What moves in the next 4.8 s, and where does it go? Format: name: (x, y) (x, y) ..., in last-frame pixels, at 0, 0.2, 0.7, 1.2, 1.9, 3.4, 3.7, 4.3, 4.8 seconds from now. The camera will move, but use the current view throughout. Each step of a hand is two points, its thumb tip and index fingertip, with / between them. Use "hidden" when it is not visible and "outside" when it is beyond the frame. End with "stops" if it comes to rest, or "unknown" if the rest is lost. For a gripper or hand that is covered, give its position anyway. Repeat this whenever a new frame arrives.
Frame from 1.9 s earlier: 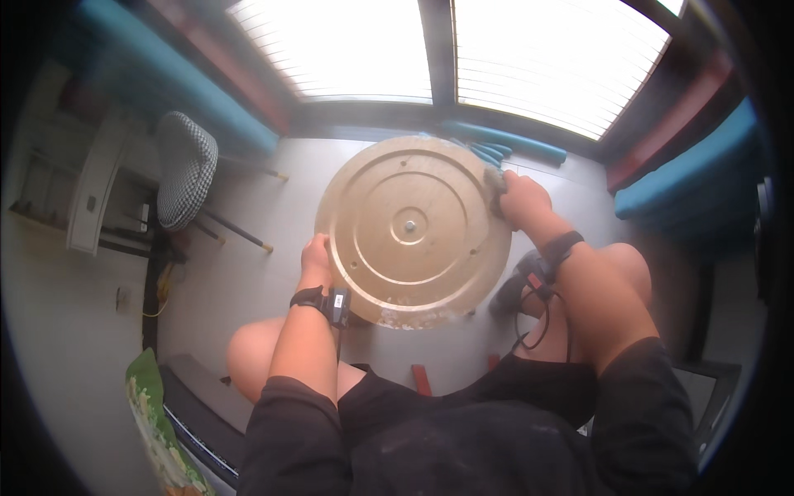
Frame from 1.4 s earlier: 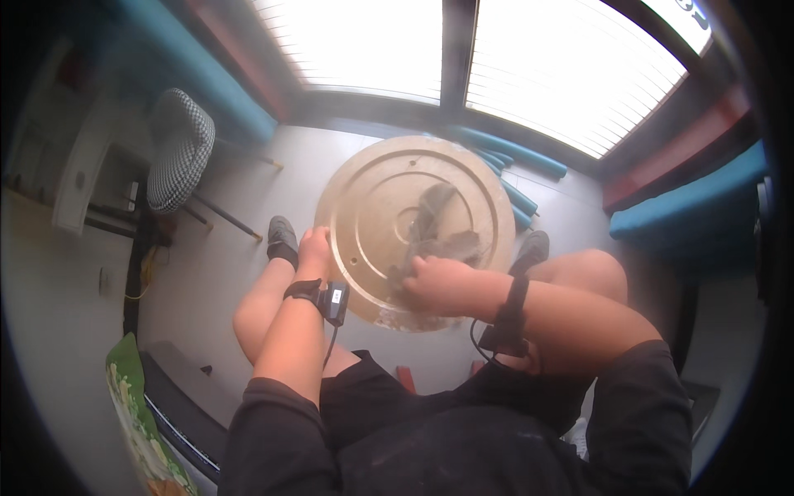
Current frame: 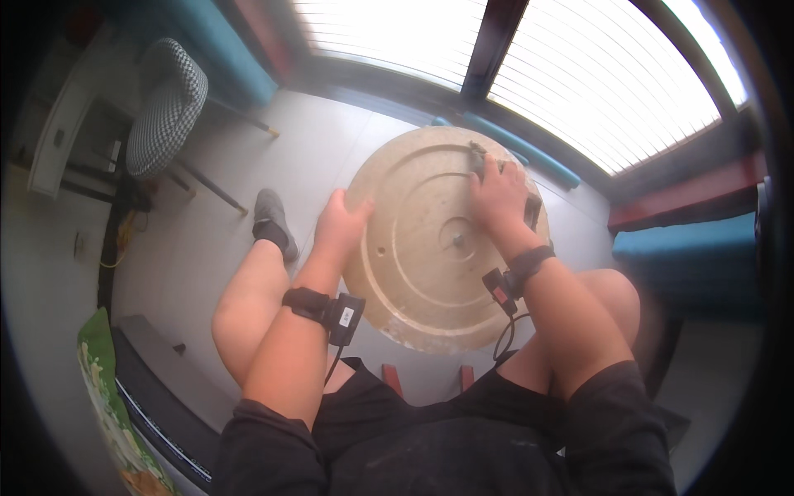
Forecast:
round teal and tan stand base with pole: (447, 238) (449, 234) (430, 228) (430, 224) (429, 211) (425, 224) (431, 232) (448, 234) (449, 234)
grey cleaning cloth: (499, 180) (475, 194) (426, 180) (490, 191) (473, 213) (502, 197) (507, 195) (482, 146) (371, 184)
left hand: (371, 201)/(351, 196) (374, 200)/(357, 196) (344, 204)/(336, 202) (346, 198)/(339, 198) (344, 205)/(335, 204) (338, 212)/(326, 211) (346, 211)/(334, 209) (372, 209)/(354, 207) (329, 183)/(356, 192)
right hand: (472, 177)/(486, 156) (423, 203)/(433, 168) (408, 223)/(400, 199) (474, 209)/(486, 190) (416, 229)/(433, 216) (515, 234)/(503, 209) (520, 225)/(505, 201) (473, 169)/(460, 156) (381, 222)/(374, 225)

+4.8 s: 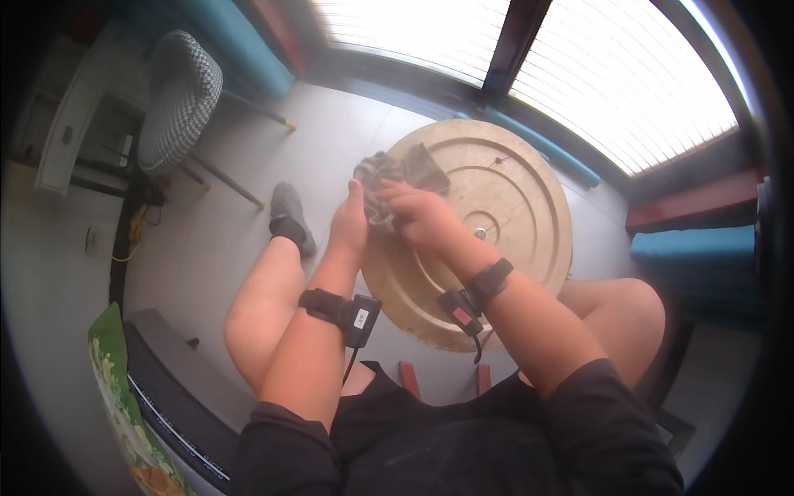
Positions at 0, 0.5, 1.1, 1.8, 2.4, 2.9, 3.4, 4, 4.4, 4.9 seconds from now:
round teal and tan stand base with pole: (471, 234) (463, 232) (467, 227) (469, 238) (473, 266) (479, 250) (473, 251) (466, 261) (463, 256) (478, 253)
grey cleaning cloth: (395, 182) (391, 273) (520, 248) (404, 230) (506, 315) (506, 278) (513, 270) (506, 324) (516, 290) (504, 316)
left hand: (351, 181)/(377, 190) (363, 197)/(366, 203) (373, 185)/(363, 194) (380, 181)/(369, 187) (394, 193)/(378, 189) (401, 183)/(388, 188) (384, 190)/(378, 197) (380, 192)/(369, 198) (370, 190)/(366, 202) (394, 187)/(381, 198)
right hand: (404, 222)/(397, 225) (413, 311)/(406, 311) (550, 219)/(540, 221) (409, 258)/(400, 217) (522, 286)/(503, 277) (490, 234)/(495, 225) (464, 296)/(465, 288) (478, 289)/(476, 284) (461, 306)/(466, 306) (485, 263)/(497, 270)

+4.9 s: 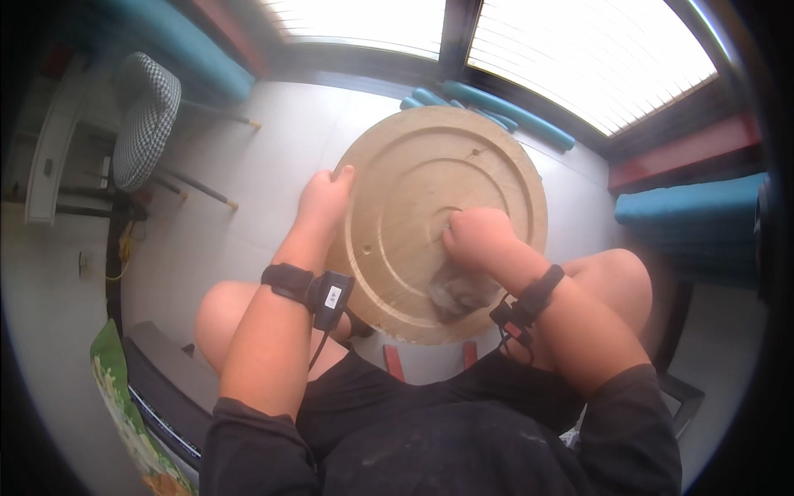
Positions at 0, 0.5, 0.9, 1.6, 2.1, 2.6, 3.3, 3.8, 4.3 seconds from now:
round teal and tan stand base with pole: (440, 224) (435, 226) (427, 221) (411, 202) stops
grey cleaning cloth: (462, 288) (462, 288) (462, 288) (438, 247) (433, 240) (420, 243) (432, 242) (430, 242) (423, 242)
left hand: (346, 168)/(339, 181) (335, 172)/(333, 188) (321, 173)/(317, 185) (323, 163)/(292, 139) (455, 373)/(524, 424) (440, 371)/(513, 365) (449, 403)/(526, 381) (427, 410)/(491, 378) (440, 421)/(504, 381)
right hand: (448, 234)/(464, 241) (440, 235)/(455, 240) (437, 229)/(448, 224) (445, 251)/(433, 233) (439, 245)/(422, 224) stops

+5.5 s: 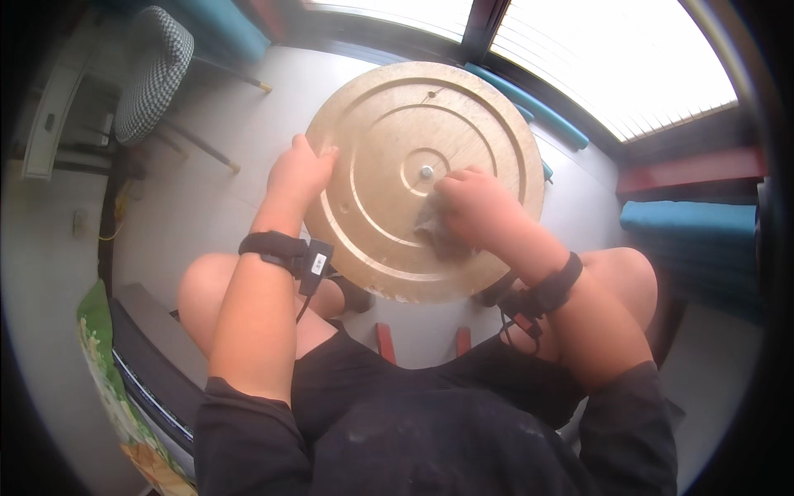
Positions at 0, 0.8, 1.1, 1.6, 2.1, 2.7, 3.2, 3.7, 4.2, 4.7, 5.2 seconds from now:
round teal and tan stand base with pole: (424, 176) (466, 191) (454, 184) (428, 156) (401, 134) (393, 131) (406, 137) (407, 103) (383, 166) (401, 233) (401, 230)
grey cleaning cloth: (442, 226) (457, 199) (488, 177) (443, 196) (440, 203) (511, 164) (509, 200) (522, 185) (490, 198) (453, 233) (437, 231)
left hand: (327, 149)/(298, 143) (402, 150)/(377, 149) (379, 145)/(362, 142) (332, 144)/(317, 145) (312, 150)/(295, 160) (310, 153)/(294, 168) (315, 149)/(297, 164) (307, 129)/(303, 144) (319, 127)/(353, 157) (370, 138)/(389, 163) (397, 159)/(399, 177)
right hand: (455, 210)/(446, 201) (459, 171)/(458, 160) (508, 172)/(500, 151) (462, 217)/(439, 193) (455, 191)/(454, 199) (523, 127)/(520, 137) (499, 158)/(491, 161) (515, 141)/(508, 115) (477, 230)/(478, 190) (443, 261)/(451, 236) (438, 265)/(444, 241)

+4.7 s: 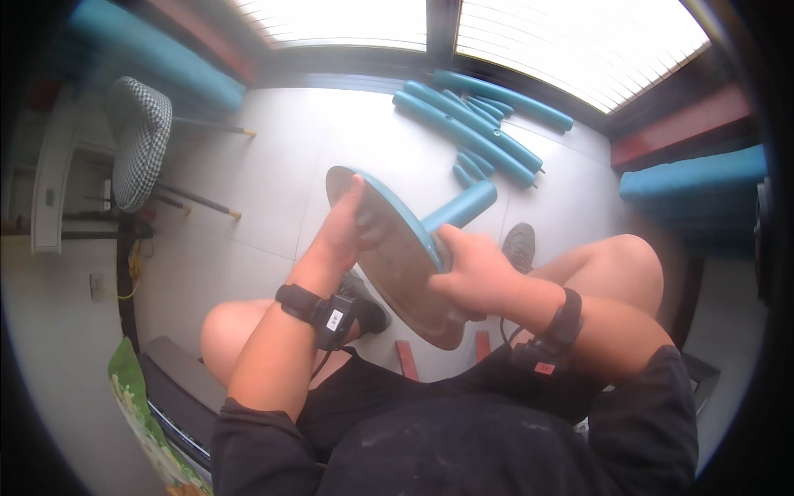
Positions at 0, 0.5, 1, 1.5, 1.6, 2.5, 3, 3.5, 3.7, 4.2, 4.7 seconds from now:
round teal and tan stand base with pole: (397, 255) (396, 253) (386, 222) (370, 220) (371, 219) (390, 210) (385, 209) (356, 211) (351, 209) (349, 209) (369, 203)
grey cleaning cloth: (443, 250) (427, 251) (420, 227) (390, 260) (386, 265) (359, 196) (368, 191) (369, 144) (338, 160) (362, 165) (428, 172)
left hand: (349, 173)/(374, 190) (377, 189)/(384, 204) (375, 200)/(374, 185) (361, 216)/(365, 188) (357, 219)/(363, 190) (368, 202)/(358, 191) (346, 182)/(339, 191) (299, 182)/(305, 204) (284, 189)/(293, 208) (292, 188)/(294, 211) (345, 213)/(318, 205)
right hand: (436, 279)/(442, 253) (432, 284)/(436, 258) (424, 274)/(427, 249) (390, 295)/(398, 266) (393, 294)/(400, 268) (375, 210)/(356, 171) (387, 194)/(368, 154) (375, 159)/(369, 135) (326, 173)/(332, 138) (350, 144)/(353, 134) (426, 123)/(422, 138)

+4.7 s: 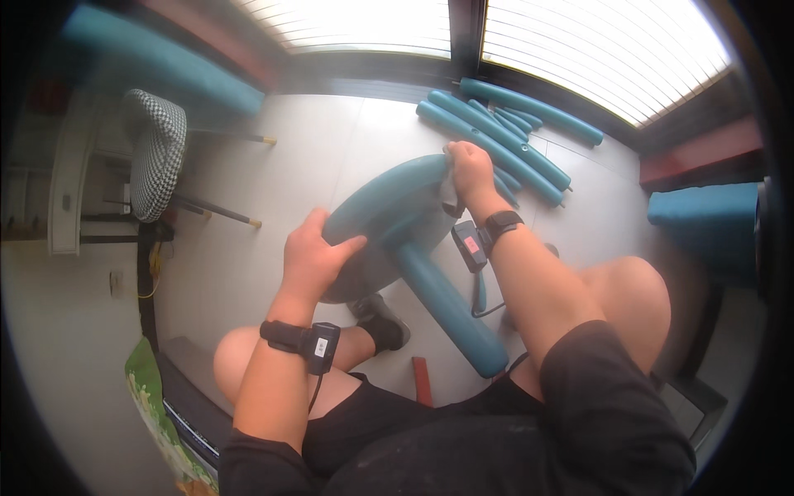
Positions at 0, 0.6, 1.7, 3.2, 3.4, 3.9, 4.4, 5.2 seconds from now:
round teal and tan stand base with pole: (388, 227) (421, 204) (377, 209) (375, 195) (369, 200) (422, 185) (439, 175) (384, 207)
grey cleaning cloth: (452, 192) hidden (449, 184) (444, 165) (446, 182) (493, 168) (418, 142) (378, 169)
left hand: (362, 239)/(335, 230) (374, 232)/(357, 203) (292, 184)/(301, 200) (287, 191)/(290, 208) (279, 198)/(282, 215) (335, 179)/(348, 198) (356, 180)/(365, 193) (336, 158)/(334, 174)
right hand: (451, 141)/(447, 155) (418, 134)/(430, 141) (459, 145)/(450, 152) (450, 125)/(444, 136) (461, 140)/(451, 147) (497, 114)/(497, 130) (357, 184)/(373, 180) (380, 152)/(392, 158)

